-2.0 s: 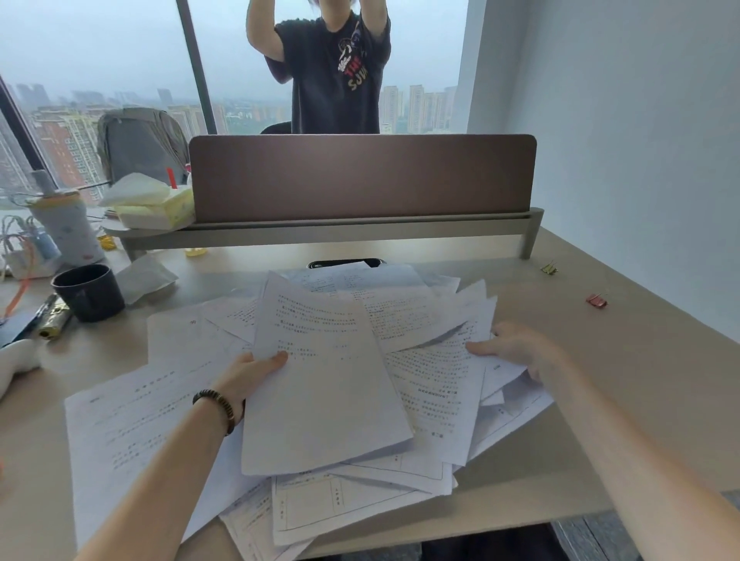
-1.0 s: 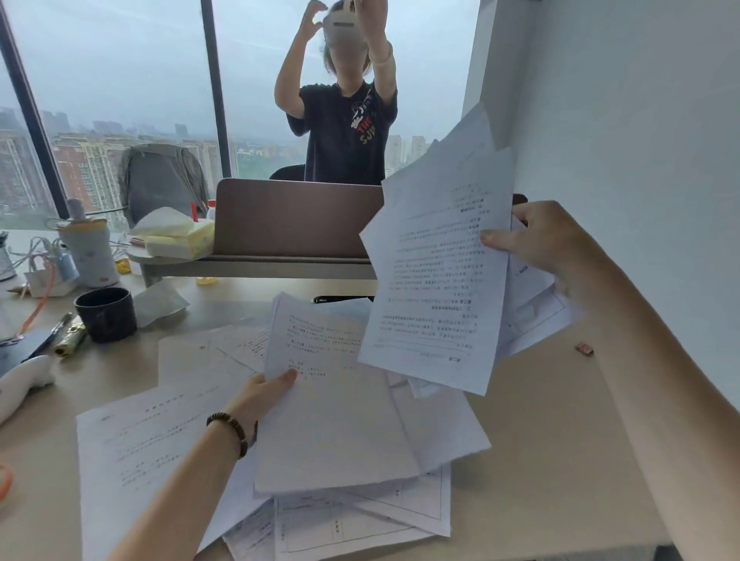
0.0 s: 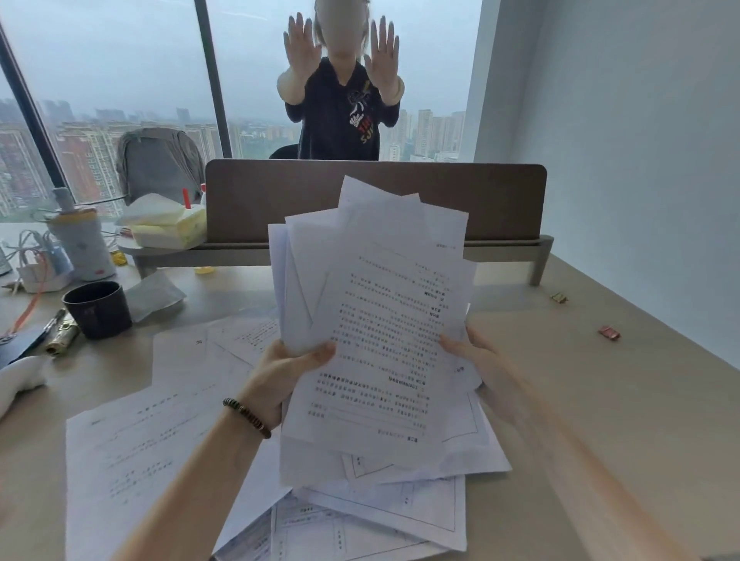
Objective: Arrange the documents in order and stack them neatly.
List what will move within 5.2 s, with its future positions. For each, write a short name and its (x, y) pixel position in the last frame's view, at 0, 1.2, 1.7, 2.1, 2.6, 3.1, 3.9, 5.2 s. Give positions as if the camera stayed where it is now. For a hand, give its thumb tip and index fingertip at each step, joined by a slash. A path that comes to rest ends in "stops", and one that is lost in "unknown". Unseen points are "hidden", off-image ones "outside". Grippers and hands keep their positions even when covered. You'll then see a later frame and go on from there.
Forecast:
stack of printed documents: (376, 335) (380, 289) (380, 316) (375, 335) (379, 320) (380, 311) (382, 310) (383, 323)
left hand: (338, 353)/(342, 338) (338, 316)/(329, 300) (343, 317)/(342, 297) (341, 327)/(339, 310) (328, 308)/(334, 310) (337, 309)/(338, 301) (341, 328)/(339, 311) (341, 328)/(340, 313)
right hand: (438, 344)/(434, 323) (443, 327)/(439, 313) (441, 266)/(456, 237) (423, 313)/(427, 290) (432, 279)/(435, 267) (425, 275)/(448, 258) (433, 233)/(442, 185) (466, 207)/(454, 188)

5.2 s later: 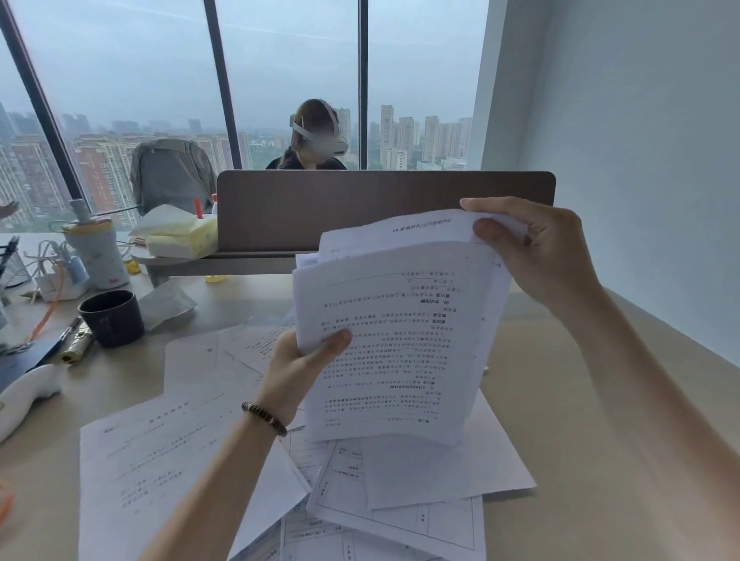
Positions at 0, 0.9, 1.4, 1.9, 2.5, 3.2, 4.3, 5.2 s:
stack of printed documents: (393, 333) (383, 340) (388, 339) (389, 337) (312, 411) (315, 404) (307, 400) (307, 418)
bunch of text and blank sheets: (457, 468) (457, 468) (457, 468) (457, 468) (457, 468) (447, 399) (444, 362) (438, 358)
left hand: (350, 338)/(349, 322) (349, 337)/(352, 318) (352, 331)/(351, 318) (355, 343)/(353, 355) (284, 392)/(288, 402) (284, 389)/(289, 397) (276, 392)/(280, 392) (277, 398)/(280, 402)
right hand: (476, 217)/(463, 198) (438, 243)/(422, 213) (440, 284)/(454, 248) (433, 344)/(442, 336) (450, 393)/(469, 380) (459, 395)/(464, 378) (467, 360)/(471, 353) (455, 356)/(461, 353)

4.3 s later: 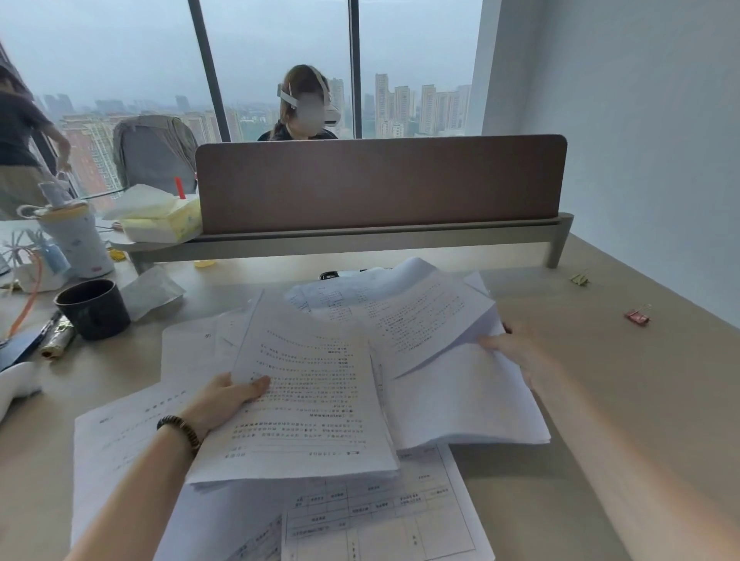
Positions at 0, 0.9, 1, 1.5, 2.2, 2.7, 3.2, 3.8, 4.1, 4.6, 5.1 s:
stack of printed documents: (303, 391) (303, 410) (302, 409) (302, 410) (298, 401) (302, 402) (312, 399) (295, 406) (403, 397) (391, 310) (398, 329)
bunch of text and blank sheets: (451, 359) (443, 352) (443, 356) (442, 359) (432, 336) (440, 326) (555, 308) (428, 433) hidden hidden hidden
left hand: (269, 384)/(273, 384) (271, 390)/(274, 394) (272, 391)/(275, 394) (271, 390)/(276, 392) (266, 386)/(274, 388) (267, 388)/(273, 391) (280, 381)/(282, 388) (313, 333)/(331, 338) (347, 373)/(353, 366) (344, 327)/(345, 323) (342, 322)/(339, 317)
right hand: (472, 343)/(476, 336) (459, 338)/(464, 335) (470, 319)/(479, 345) (464, 343)/(468, 349) (464, 327)/(460, 328) (466, 309)/(467, 308) (477, 225)/(476, 236) (460, 358)/(457, 331) (434, 360)/(426, 358) (449, 321)/(449, 305) (469, 305)/(475, 277)

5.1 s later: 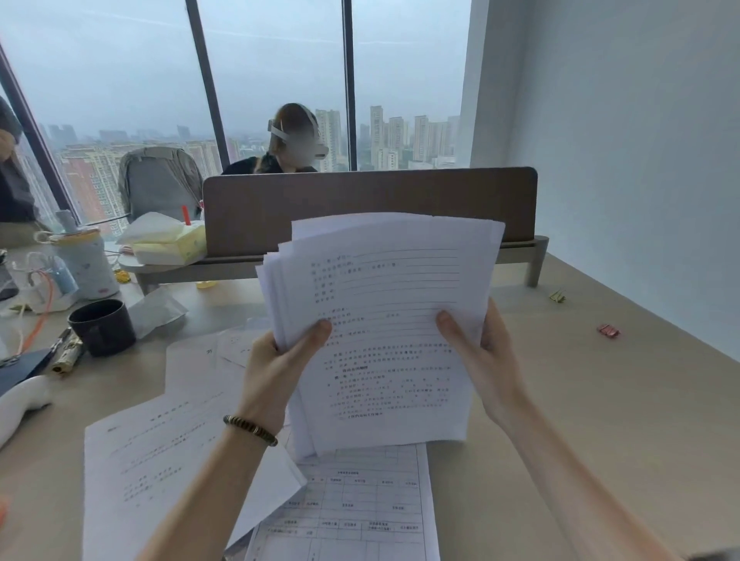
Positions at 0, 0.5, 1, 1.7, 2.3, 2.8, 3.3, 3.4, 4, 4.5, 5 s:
stack of printed documents: (382, 335) (379, 327) (384, 323) (260, 422) (266, 424) (293, 432) (321, 418) (321, 417) (272, 427) (286, 420) (287, 415)
bunch of table form sheets: (358, 503) (358, 503) (358, 503) (357, 520) (453, 425) (379, 362) (385, 361) (394, 361) (408, 366) (405, 362) (399, 360)
left hand: (332, 329)/(330, 325) (345, 332)/(340, 318) (345, 335)/(349, 326) (213, 413)/(215, 424) (216, 415)/(222, 421) (250, 408)/(259, 415) (285, 391)/(292, 401) (285, 389)/(291, 399) (229, 407)/(233, 417) (246, 398)/(250, 408) (247, 397)/(253, 407)
right hand: (441, 314)/(448, 291) (433, 310)/(437, 294) (436, 332)/(444, 318) (392, 451)/(414, 402) (443, 326)/(439, 319) (413, 331)/(424, 339) (401, 347)/(430, 338) (404, 350)/(436, 340) (426, 356)/(447, 329) (426, 333)/(443, 343) (404, 342)/(420, 345)

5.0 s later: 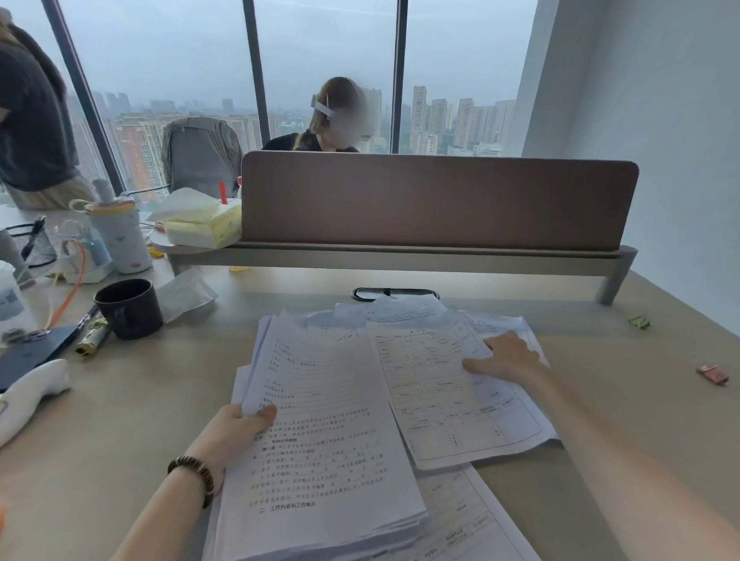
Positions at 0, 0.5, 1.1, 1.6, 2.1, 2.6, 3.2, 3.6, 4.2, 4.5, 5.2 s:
stack of printed documents: (318, 437) (317, 438) (288, 437) (298, 447) (307, 446) (312, 443) (325, 445) (330, 444) (340, 441) (340, 444) (358, 458)
bunch of table form sheets: (453, 387) (461, 385) (492, 392) (504, 340) (464, 333) (486, 392) (474, 344) (452, 379) (455, 377) (454, 377) (469, 327)
left hand: (275, 412)/(281, 423) (279, 408)/(283, 418) (245, 410)/(249, 416) (252, 424)/(253, 435) (263, 424)/(268, 433) (271, 418)/(273, 430) (284, 419)/(286, 430) (293, 416)/(297, 425) (305, 416)/(305, 425) (305, 415)/(306, 425) (320, 412)/(319, 427)
right hand: (457, 363)/(472, 365) (468, 366)/(469, 349) (529, 381)/(528, 377) (530, 314)/(533, 311) (500, 330)/(494, 330) (527, 394)/(522, 380) (504, 345)/(505, 340) (475, 365)/(477, 355) (474, 365)/(472, 353) (469, 360)/(469, 359) (494, 279)/(500, 260)

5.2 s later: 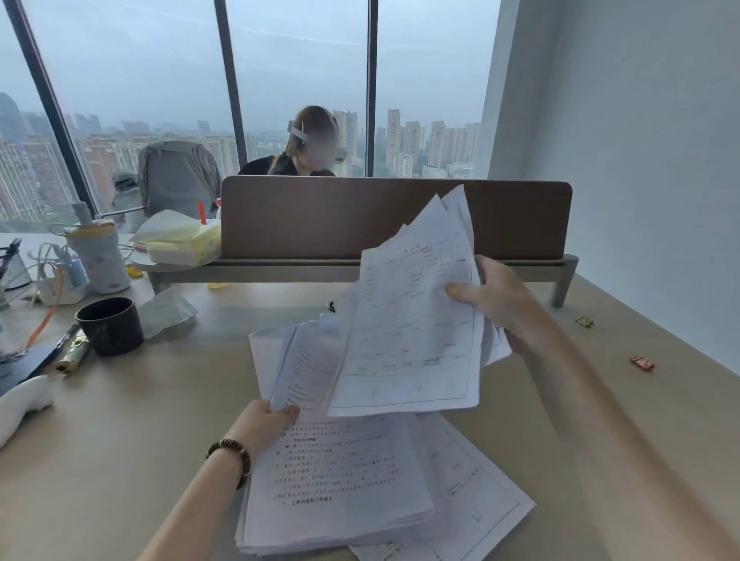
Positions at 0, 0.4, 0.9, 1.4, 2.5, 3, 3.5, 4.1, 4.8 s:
stack of printed documents: (333, 451) (335, 450) (379, 385) (376, 361) (372, 341) (372, 364) (371, 364) (373, 377) (369, 367)
bunch of table form sheets: (414, 318) (404, 369) hidden hidden hidden hidden hidden hidden hidden
left hand: (297, 411)/(297, 425) (300, 347)/(318, 380) (333, 381)/(340, 366) (326, 363)/(324, 335) (335, 361)/(333, 350) (328, 362)/(336, 339) (342, 373)/(342, 352) (336, 380)/(340, 352) (334, 375)/(337, 356)
right hand: (444, 283)/(449, 267) (452, 337)/(453, 324) (435, 392)/(438, 355) (448, 331)/(452, 304) (426, 333)/(426, 325) (465, 297)/(439, 290) (427, 273)/(457, 178) (434, 283)/(447, 219) (422, 365)/(418, 357)

